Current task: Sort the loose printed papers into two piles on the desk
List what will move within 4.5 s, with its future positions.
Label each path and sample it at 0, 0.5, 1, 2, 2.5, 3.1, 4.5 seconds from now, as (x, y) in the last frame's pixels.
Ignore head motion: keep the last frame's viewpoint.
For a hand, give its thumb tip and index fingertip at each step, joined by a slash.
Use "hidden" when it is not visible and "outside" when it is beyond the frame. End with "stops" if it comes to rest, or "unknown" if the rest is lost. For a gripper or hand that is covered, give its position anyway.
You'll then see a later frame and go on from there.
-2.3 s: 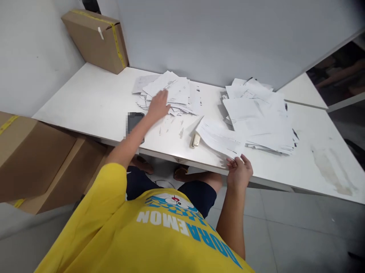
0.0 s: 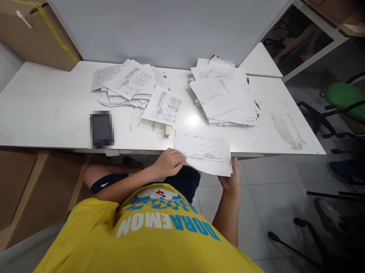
mostly blank white sheets: (204, 155) (199, 152) (198, 151) (187, 160) (189, 159) (192, 151) (227, 108)
printed paper with oval stamp: (203, 153) (196, 92) (166, 115) (119, 70) (116, 92) stops
printed form sheet: (163, 106) (163, 106) (163, 106) (104, 50) (119, 68) stops
left hand: (184, 162)/(186, 163) (153, 101)/(155, 105) (147, 104)/(143, 108) (108, 67)/(89, 62) (176, 129)/(176, 128) (176, 131)/(176, 127) (166, 125)/(173, 124)
right hand: (234, 156)/(219, 153) (221, 160)/(220, 158) (220, 160)/(220, 158) (207, 164)/(205, 158) (208, 161)/(205, 154) (211, 156)/(209, 151) (226, 123)/(234, 123)

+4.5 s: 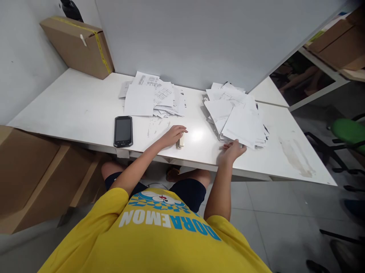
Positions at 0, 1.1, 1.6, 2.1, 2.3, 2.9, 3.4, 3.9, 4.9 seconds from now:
printed paper with oval stamp: (140, 100) (141, 101) (154, 80) (146, 92) (146, 90) (145, 86) (136, 160) (152, 172) (166, 149)
left hand: (182, 134)/(188, 134) (149, 115)/(157, 111) (140, 86)/(140, 76) (137, 93)/(127, 89) (139, 92)/(126, 88) (131, 87)/(128, 84) (118, 163)/(114, 164) (132, 166)/(131, 169) (140, 148)/(138, 142)
right hand: (238, 140)/(245, 142) (236, 141)/(236, 139) (234, 140)/(232, 136) (235, 139)/(233, 136) (235, 138)/(233, 135) (235, 138)/(232, 135) (231, 149)/(228, 147) (176, 169)/(176, 165) (184, 159)/(184, 157)

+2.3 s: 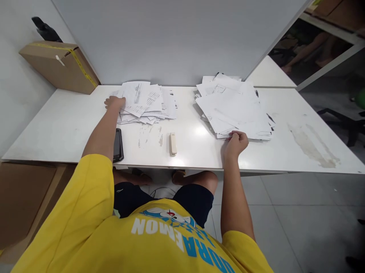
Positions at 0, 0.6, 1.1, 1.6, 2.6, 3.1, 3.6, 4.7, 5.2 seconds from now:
printed paper with oval stamp: (135, 98) (131, 95) (130, 174) (138, 190) (153, 164) (194, 175) (198, 173) (226, 172) (225, 115)
left hand: (127, 101)/(114, 99) (115, 100)/(112, 97) (111, 182)/(108, 183) (124, 185)/(123, 188) (129, 165)/(128, 158) (160, 176)/(162, 167) (167, 158)/(180, 151) (167, 161)/(181, 153) (166, 164)/(180, 154)
right hand: (235, 136)/(232, 133) (235, 136)/(232, 133) (229, 151)/(226, 149) (170, 182)/(170, 176) (178, 170)/(180, 166) (216, 181)/(215, 173) (220, 177)/(218, 171) (255, 179)/(253, 174) (241, 129)/(247, 122)

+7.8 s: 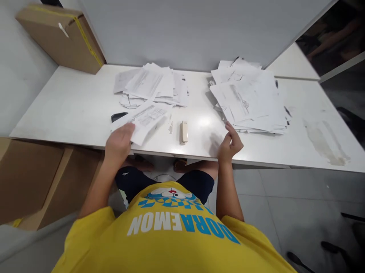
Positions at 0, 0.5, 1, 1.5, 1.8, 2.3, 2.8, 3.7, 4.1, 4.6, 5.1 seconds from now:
sheets with printed tables: (143, 121) (149, 174) (163, 173) (164, 172) (162, 170) (165, 171) (166, 167) (169, 173) (170, 173) (171, 173) (174, 172)
left hand: (129, 136)/(136, 123) (143, 196)/(150, 189) (150, 187)/(159, 188) (147, 186)/(155, 186) (140, 181)/(147, 180) (138, 167)/(148, 163) (149, 170)/(149, 158) (148, 164)/(149, 157) (152, 163)/(151, 155) (152, 164)/(153, 155) (153, 164)/(154, 156)
right hand: (229, 135)/(224, 127) (188, 161)/(187, 164) (190, 170)/(191, 165) (189, 172)/(192, 174) (186, 173)/(189, 177) (191, 170)/(188, 176) (194, 165)/(190, 165) (193, 170)/(192, 171) (200, 160)/(194, 166) (198, 165)/(195, 172) (196, 164)/(192, 168)

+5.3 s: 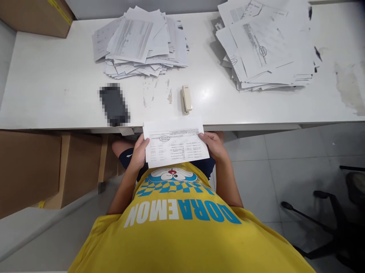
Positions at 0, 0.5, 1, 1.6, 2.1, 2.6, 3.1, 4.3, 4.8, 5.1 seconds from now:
sheets with printed tables: (175, 143) (174, 138) (161, 108) (169, 117) (205, 133) (209, 128) (211, 126) (251, 49) (255, 43) (255, 43)
left hand: (151, 138)/(152, 132) (153, 140)/(144, 123) (127, 113)/(127, 110) (136, 122)/(135, 119) (175, 133)/(178, 125) (173, 119)/(186, 104) (172, 120)/(186, 108) (175, 104)/(176, 88) (143, 71)/(134, 54) (134, 63)/(138, 64)
right hand: (199, 134)/(196, 140) (199, 134)/(195, 137) (193, 117)/(191, 124) (198, 125)/(194, 122) (230, 134)/(228, 128) (234, 131)/(231, 125) (235, 128)/(232, 122) (251, 80)/(244, 91) (272, 73)/(247, 89) (272, 72)/(247, 88)

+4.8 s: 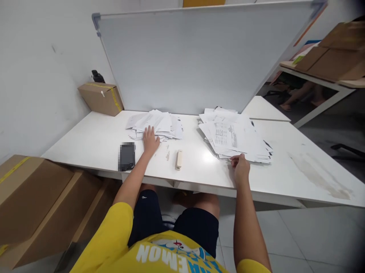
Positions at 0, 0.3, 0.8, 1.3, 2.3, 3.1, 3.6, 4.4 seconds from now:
sheets with printed text: (151, 121) (151, 121) (151, 121) (150, 120) (148, 116) (150, 112) (154, 164) (145, 178)
left hand: (157, 138)/(154, 129) (153, 133)/(156, 133) (157, 130)/(154, 125) (161, 128)/(151, 122) (152, 123)/(146, 119) (143, 120)/(142, 120) (138, 178)/(143, 167) (126, 182)/(121, 168)

